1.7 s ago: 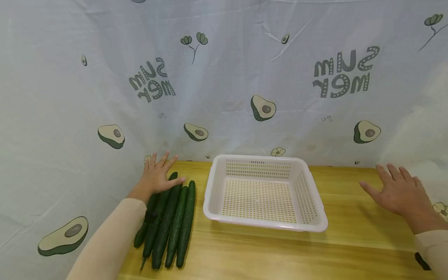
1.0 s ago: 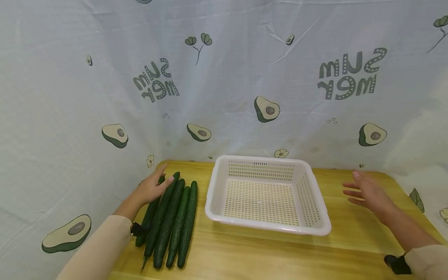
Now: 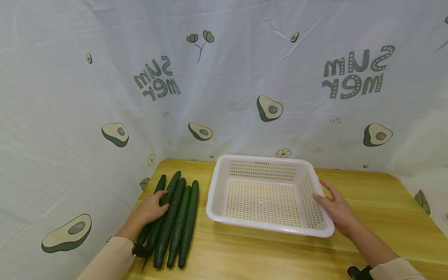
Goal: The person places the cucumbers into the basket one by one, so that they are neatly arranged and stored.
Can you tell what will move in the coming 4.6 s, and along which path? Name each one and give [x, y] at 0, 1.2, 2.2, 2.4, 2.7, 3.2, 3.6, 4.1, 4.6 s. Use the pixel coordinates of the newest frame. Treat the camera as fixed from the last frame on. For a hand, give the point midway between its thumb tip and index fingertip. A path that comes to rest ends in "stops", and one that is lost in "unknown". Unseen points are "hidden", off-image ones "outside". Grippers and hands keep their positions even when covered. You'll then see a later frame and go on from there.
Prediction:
white plastic basket: [266, 197] [266, 197] [272, 202] [272, 204] [273, 209] [272, 218] stops
long cucumber with stem: [162, 212] [163, 207] [176, 196] [181, 195] [193, 190] [231, 188] [252, 188] [262, 190] [260, 193]
left hand: [175, 199] [173, 196] [187, 185] [193, 183] [210, 182] [246, 189] [267, 191] [276, 193] [275, 196]
right hand: [328, 188] [328, 188] [336, 196] [337, 197] [338, 200] [339, 207] [338, 210] stops

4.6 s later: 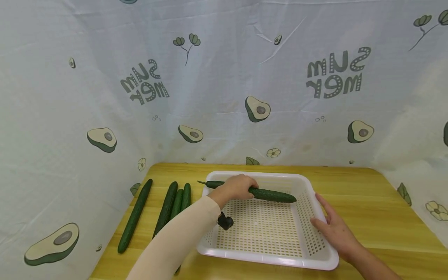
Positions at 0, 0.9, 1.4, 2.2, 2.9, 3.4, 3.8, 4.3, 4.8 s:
left hand: [265, 194] [263, 198] [263, 194] [239, 178] [179, 192] [174, 214] [172, 217] [170, 217] [165, 214]

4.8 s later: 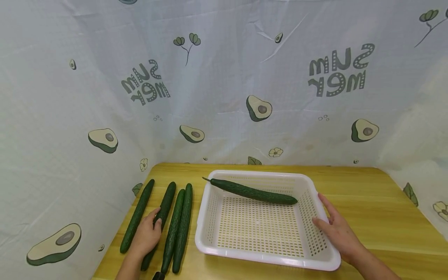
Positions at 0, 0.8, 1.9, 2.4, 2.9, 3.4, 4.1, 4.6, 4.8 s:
thick dark green cucumber: [159, 225] [156, 217] [190, 199] [212, 194] [232, 193] [250, 194] [254, 201] stops
left hand: [167, 215] [167, 207] [199, 201] [218, 199] [235, 199] [253, 198] [262, 205] stops

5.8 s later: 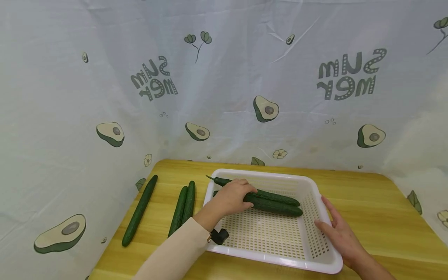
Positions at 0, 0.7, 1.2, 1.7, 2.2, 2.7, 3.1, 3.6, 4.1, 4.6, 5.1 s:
slender dark green cucumber: [140, 210] [140, 210] [140, 210] [140, 210] [138, 209] [135, 209] [134, 205] [141, 200] [152, 190] [173, 183] [202, 185]
left hand: [264, 201] [208, 187] [155, 213] [141, 223] [135, 222] [134, 219] [132, 217] [140, 209] [150, 201] [167, 197] [191, 199]

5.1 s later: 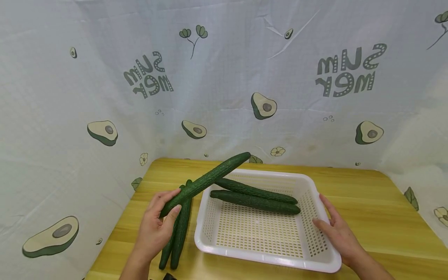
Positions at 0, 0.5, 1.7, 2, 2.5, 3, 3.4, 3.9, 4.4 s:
slender dark green cucumber: [199, 185] [222, 190] [258, 220] [261, 215] [254, 210] [255, 210] [256, 215] [259, 221] [259, 221]
left hand: [188, 200] [206, 203] [253, 220] [257, 215] [256, 210] [251, 206] [248, 203] [249, 204] [226, 199]

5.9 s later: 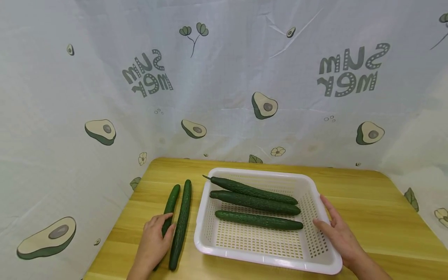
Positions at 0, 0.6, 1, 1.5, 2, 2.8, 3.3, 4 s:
lighter green cucumber: [166, 225] [161, 225] [160, 225] [159, 225] [158, 223] [174, 207] [201, 210] [245, 231]
left hand: [180, 221] [173, 225] [169, 226] [167, 224] [164, 224] [179, 218] [197, 221] [238, 235]

